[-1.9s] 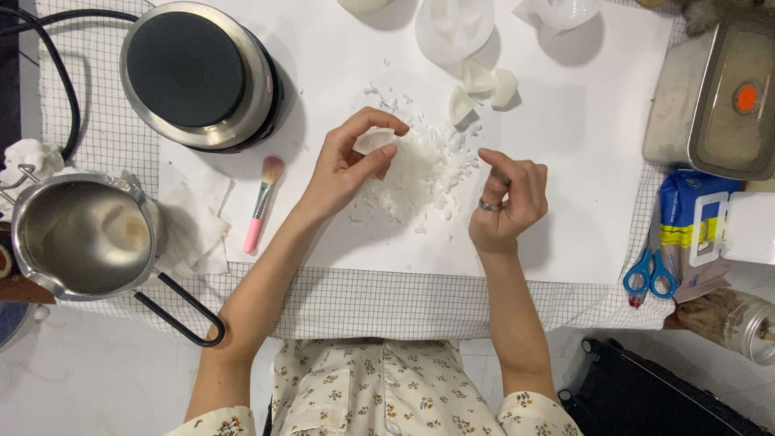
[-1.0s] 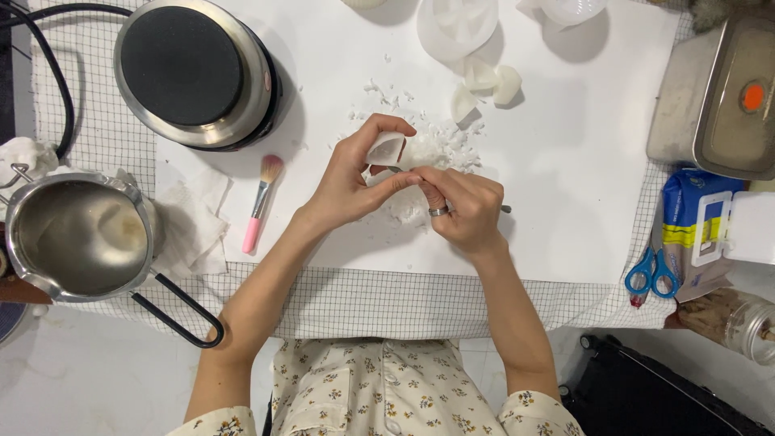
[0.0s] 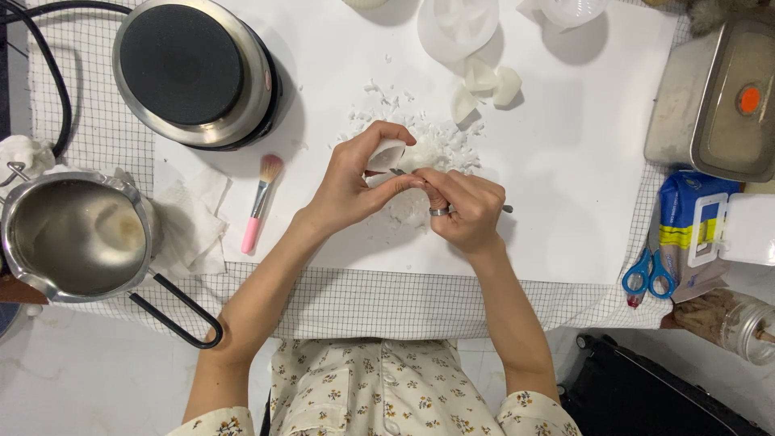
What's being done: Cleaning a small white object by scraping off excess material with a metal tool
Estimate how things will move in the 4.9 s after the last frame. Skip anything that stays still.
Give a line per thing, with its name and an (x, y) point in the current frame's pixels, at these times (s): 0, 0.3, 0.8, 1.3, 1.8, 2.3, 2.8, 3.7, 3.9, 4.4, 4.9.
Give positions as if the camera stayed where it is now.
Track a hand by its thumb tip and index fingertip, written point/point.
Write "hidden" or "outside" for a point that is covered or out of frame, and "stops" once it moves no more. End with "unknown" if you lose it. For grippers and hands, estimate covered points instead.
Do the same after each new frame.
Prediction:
small white hollow wax piece: (386, 155) (385, 155) (388, 157) (387, 164) (385, 169) (383, 172) (381, 174) (370, 159) (370, 148) (410, 155) (405, 158)
thin metal scraping tool: (451, 189) (451, 189) (452, 189) (453, 190) (455, 190) (455, 190) (455, 189) (467, 183) (476, 178) (451, 186) (445, 188)
left hand: (423, 175)/(414, 138) (422, 177)/(413, 141) (423, 176)/(414, 142) (422, 177)/(416, 154) (427, 175)/(416, 160) (427, 176)/(414, 165) (424, 172)/(409, 170) (413, 151)/(412, 150) (410, 144)/(407, 128) (420, 166)/(429, 137) (421, 168)/(423, 143)
right hand: (423, 181)/(419, 181) (423, 180)/(419, 178) (425, 181)/(420, 182) (427, 179)/(423, 180) (427, 180)/(424, 178) (430, 180)/(424, 176) (428, 178)/(424, 174) (431, 172)/(434, 166) (455, 165)/(446, 158) (425, 174)/(424, 174) (421, 176)/(416, 177)

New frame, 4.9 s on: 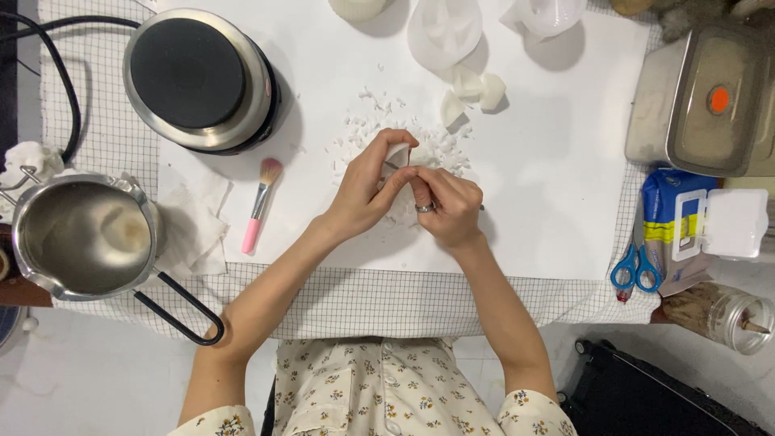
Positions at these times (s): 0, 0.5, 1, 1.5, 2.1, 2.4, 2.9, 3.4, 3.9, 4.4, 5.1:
small white hollow wax piece: (397, 156) (383, 168) (396, 159) (389, 165) (385, 166) (390, 167) (393, 167) (388, 178) (384, 178) (382, 176) (380, 167)
left hand: (413, 166)/(414, 142) (414, 160)/(404, 155) (418, 164)/(420, 125) (411, 160)/(403, 155) (415, 162)/(400, 156) (409, 165)/(404, 157) (410, 168)/(406, 160) (412, 172)/(405, 166) (411, 168)/(403, 168) (411, 166)/(400, 167) (412, 155)/(417, 154)
right hand: (413, 174)/(409, 176) (411, 171)/(409, 168) (425, 166)/(421, 163) (414, 175)/(412, 172) (414, 174)/(409, 170) (412, 178)/(410, 176) (411, 181)/(409, 177) (412, 179)/(409, 175) (412, 176)/(408, 168) (412, 176)/(410, 168) (421, 165)/(423, 158)

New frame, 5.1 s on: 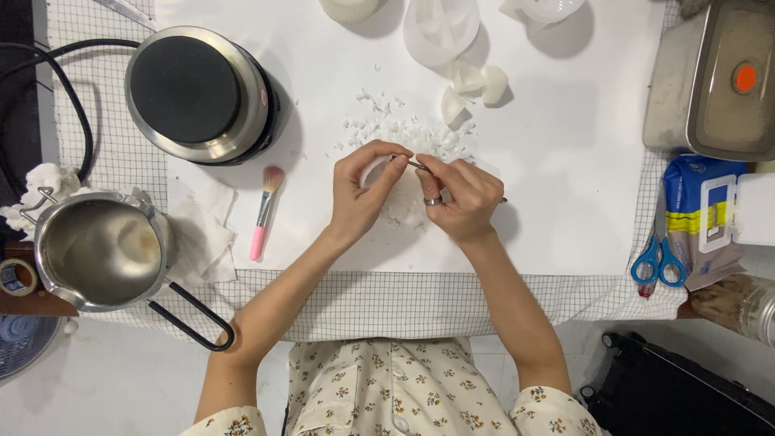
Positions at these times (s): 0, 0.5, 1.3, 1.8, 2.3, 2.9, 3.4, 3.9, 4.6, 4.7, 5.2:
small white hollow wax piece: (375, 171) (382, 165) (382, 165) (384, 162) (386, 172) (384, 177) (382, 154) (393, 146) (384, 156) stops
left hand: (408, 157)/(413, 156) (374, 142)/(414, 147) (408, 161)/(399, 154) (414, 171)/(397, 150) (418, 174)/(404, 161) (418, 175)/(401, 168) (380, 154)/(402, 135) (401, 160)/(407, 135) (405, 169)/(385, 128) (406, 169)/(392, 127) (415, 175)/(405, 126)
right hand: (418, 166)/(420, 159) (431, 163)/(432, 156) (419, 168)/(418, 165) (409, 181)/(412, 179) (419, 181)/(418, 175) (418, 181)/(416, 175) (426, 169)/(421, 163) (427, 173)/(423, 169) (421, 175)/(419, 171) (421, 174)/(418, 170) (411, 181)/(412, 179)

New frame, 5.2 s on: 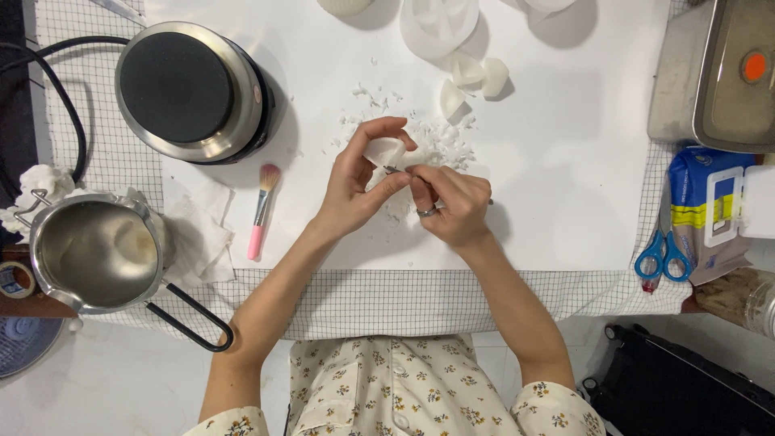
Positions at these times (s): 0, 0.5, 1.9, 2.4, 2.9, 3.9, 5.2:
small white hollow wax piece: (384, 153) (375, 166) (380, 149) (381, 162) (378, 151) (401, 160) (399, 159)
thin metal scraping tool: (438, 185) (439, 183) (437, 182) (444, 182) (462, 169) (448, 181) (445, 182)
left hand: (413, 173)/(402, 123) (413, 171)/(402, 155) (410, 163)/(402, 124) (411, 166)/(406, 143) (401, 159)/(371, 136) (413, 195)/(423, 133) (411, 164)/(419, 144)
right hand: (409, 179)/(410, 177) (410, 175)/(412, 174) (408, 175)/(411, 174) (409, 172)/(414, 171) (431, 155)/(433, 154) (417, 173)/(423, 176) (410, 173)/(417, 178)

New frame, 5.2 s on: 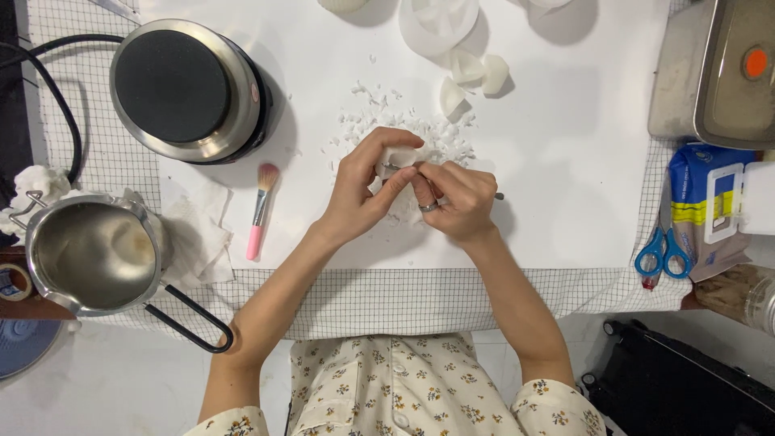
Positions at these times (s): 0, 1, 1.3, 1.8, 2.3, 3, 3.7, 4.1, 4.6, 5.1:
small white hollow wax piece: (398, 157) (396, 144) (406, 153) (395, 162) (392, 167) (385, 174) (383, 153) (382, 156) (384, 148) (381, 146)
thin metal scraping tool: (446, 180) (450, 179) (448, 181) (444, 184) (450, 178) (440, 185) (451, 176) (451, 177) (448, 183) (472, 170)
left hand: (411, 162)/(419, 142) (392, 153)/(405, 115) (407, 167)/(417, 120) (412, 180)/(417, 137) (407, 169)/(406, 156) (411, 170)/(402, 165) (418, 180)/(387, 127) (411, 164)/(395, 142) (413, 164)/(396, 135) (407, 152)/(384, 131)
right hand: (409, 172)/(417, 176) (421, 168)/(420, 164) (423, 171)/(420, 171) (414, 179)/(416, 181) (424, 166)/(419, 164) (409, 179)/(411, 181) (413, 168)/(418, 167) (412, 163)/(415, 165) (413, 168)/(414, 167) (456, 157)/(447, 161)

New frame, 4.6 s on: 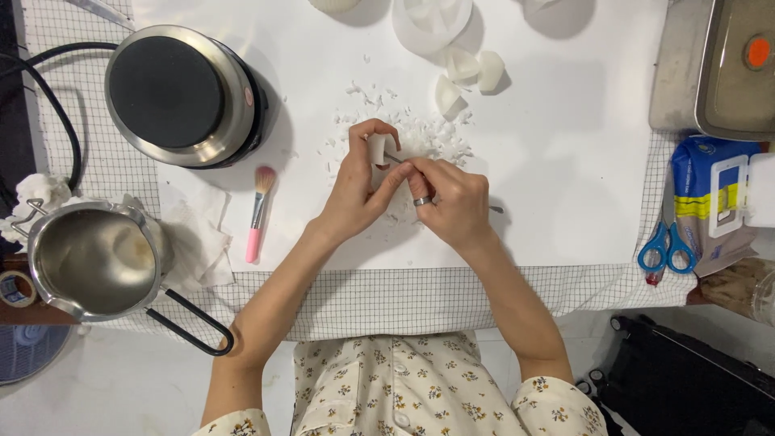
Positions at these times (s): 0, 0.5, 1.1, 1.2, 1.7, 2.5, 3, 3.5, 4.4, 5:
small white hollow wax piece: (378, 149) (375, 147) (363, 159) (358, 158) (390, 191) (359, 153) (341, 128) (344, 170) (364, 194) (360, 187)
thin metal scraping tool: (443, 182) (466, 169) (450, 181) (446, 180) (441, 186) (448, 168) (479, 148) (562, 269) (559, 326) (546, 325)
left hand: (408, 164)/(390, 135) (401, 152)/(378, 132) (398, 148)/(400, 146) (391, 143)/(394, 146) (410, 190)/(413, 174) (376, 146)/(377, 139) (362, 136)/(358, 100) (386, 183)/(372, 145) (408, 194)/(383, 186) (405, 179)/(385, 180)
right hand: (408, 167)/(409, 167) (450, 156)/(441, 161) (412, 165)/(408, 157) (412, 166)/(408, 158) (394, 193)/(408, 163) (433, 157)/(427, 131) (448, 148)/(436, 154) (481, 279)/(481, 235) (481, 314)/(491, 267) (448, 307)/(458, 257)

